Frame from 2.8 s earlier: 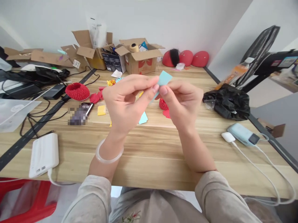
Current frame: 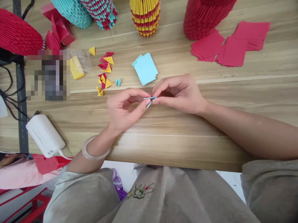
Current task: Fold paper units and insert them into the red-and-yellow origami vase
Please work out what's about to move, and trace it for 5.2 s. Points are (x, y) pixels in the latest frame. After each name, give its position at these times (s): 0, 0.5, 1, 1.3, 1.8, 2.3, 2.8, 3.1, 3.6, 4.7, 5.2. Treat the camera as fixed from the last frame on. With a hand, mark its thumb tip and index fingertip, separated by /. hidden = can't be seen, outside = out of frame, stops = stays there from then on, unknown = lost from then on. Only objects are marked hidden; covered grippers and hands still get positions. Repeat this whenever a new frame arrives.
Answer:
light blue paper piece: (151, 100) (152, 97) (153, 97) (154, 97) (152, 98) (153, 98) (164, 64) (164, 64) (164, 64) (164, 64) (151, 61)
light blue paper piece: hidden hidden hidden hidden hidden hidden (146, 69) (147, 91) (145, 101) (118, 87) (116, 82)
stack of light blue paper sheets: (145, 69) (145, 69) (145, 69) (145, 69) (145, 69) (145, 69) (145, 69) (145, 69) (145, 69) (148, 92) (148, 114)
left hand: (152, 101)/(149, 98) (153, 102)/(149, 99) (150, 102)/(151, 99) (151, 102)/(151, 99) (150, 101)/(149, 98) (151, 101)/(149, 99) (143, 91)/(148, 87) (143, 96)/(142, 93) (141, 94)/(139, 94) (105, 80)/(104, 83) (105, 73)/(102, 80)
right hand: (152, 106)/(155, 101) (153, 101)/(154, 98) (153, 101)/(153, 98) (154, 100)/(154, 98) (154, 99)/(155, 97) (153, 97)/(161, 95) (185, 48)/(188, 76) (153, 93)/(158, 94) (158, 81)/(156, 83) (144, 90)/(139, 79) unknown

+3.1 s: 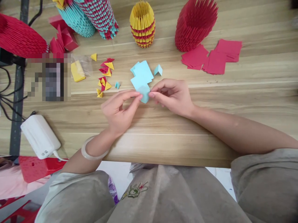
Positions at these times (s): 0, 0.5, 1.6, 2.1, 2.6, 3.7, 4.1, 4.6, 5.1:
light blue paper piece: (158, 70) (158, 70) (158, 70) (148, 68) (141, 66) (139, 69) stops
light blue paper piece: (144, 92) (142, 101) (118, 89) (116, 84) (130, 89) (131, 91) (132, 91) (133, 92) (134, 93)
stack of light blue paper sheets: (142, 74) (142, 74) (145, 95) (146, 115) stops
yellow origami vase with red stripes: (142, 25) (142, 25) (142, 25) (142, 25) (142, 25) (125, 24) (118, 25) (113, 24) outside
red origami vase: (195, 25) (195, 25) (195, 25) (195, 25) (195, 25) (154, 8) (140, 15) (147, 15) (147, 15)
left hand: (140, 97)/(140, 94) (138, 95)/(137, 95) (106, 82)/(106, 85) (107, 76)/(104, 82) (124, 88)/(122, 85) (126, 89)/(124, 85) (128, 89)/(125, 86) stops
right hand: (149, 94)/(153, 96) (154, 84)/(152, 86) (141, 93)/(137, 83) unknown

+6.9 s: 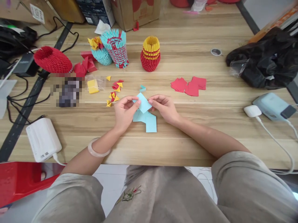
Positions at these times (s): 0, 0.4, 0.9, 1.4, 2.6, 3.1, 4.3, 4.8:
light blue paper piece: (143, 103) (147, 107) (148, 106) (149, 109) (149, 110) (149, 111) (151, 105) (151, 106)
left hand: (142, 102)/(139, 99) (148, 107)/(143, 99) (150, 108)/(148, 108) (151, 108)/(147, 105) stops
right hand: (149, 102)/(149, 103) (151, 108)/(150, 105) (150, 113)/(150, 108) (150, 110)/(150, 110) (151, 107)/(151, 110) (153, 104)/(152, 108) (150, 109)/(151, 113) (149, 113)/(150, 116)

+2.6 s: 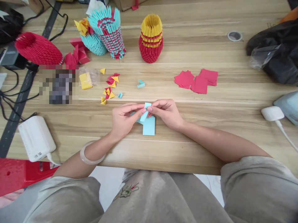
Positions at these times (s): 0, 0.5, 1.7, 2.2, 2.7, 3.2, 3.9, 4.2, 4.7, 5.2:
left hand: (145, 111)/(146, 105) (146, 111)/(147, 106) (145, 111)/(146, 107) (146, 111)/(145, 106) (143, 109)/(143, 107) (143, 109)/(143, 108) (146, 113)/(145, 106) (145, 111)/(145, 109) (146, 112)/(146, 110) (146, 112)/(147, 112)
right hand: (147, 109)/(148, 111) (150, 105)/(149, 109) (146, 112)/(148, 114) (144, 115)/(146, 118) (149, 107)/(151, 111) (148, 113)/(147, 113) (148, 111)/(149, 108) (148, 112)/(147, 108) (148, 111)/(148, 110) (149, 112)/(149, 112)

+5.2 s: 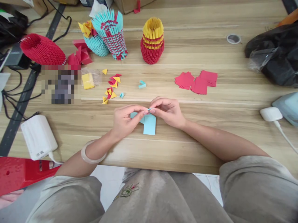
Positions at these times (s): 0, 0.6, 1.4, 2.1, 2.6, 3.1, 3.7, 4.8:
light blue paper piece: (149, 110) (149, 109) (148, 110) (153, 99) (155, 88) (150, 81) stops
light blue paper piece: hidden hidden hidden hidden (150, 121) (143, 112) (144, 111) (148, 114)
left hand: (147, 112)/(148, 111) (148, 112)/(149, 111) (148, 112)/(147, 108) (148, 115)/(147, 114) (154, 129)/(155, 127) (138, 100)/(141, 107) (148, 110)/(141, 105) (148, 112)/(146, 107)
right hand: (151, 111)/(151, 111) (150, 112)/(151, 111) (150, 112)/(151, 111) (155, 98)/(159, 102) (159, 89)/(158, 87) (148, 113)/(148, 109) (148, 115)/(151, 115) (149, 109)/(151, 110)

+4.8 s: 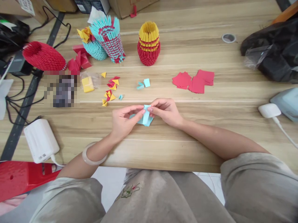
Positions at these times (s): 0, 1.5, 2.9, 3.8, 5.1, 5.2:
light blue paper piece: (146, 115) (146, 114) (147, 103) (144, 110) (146, 110) (146, 110)

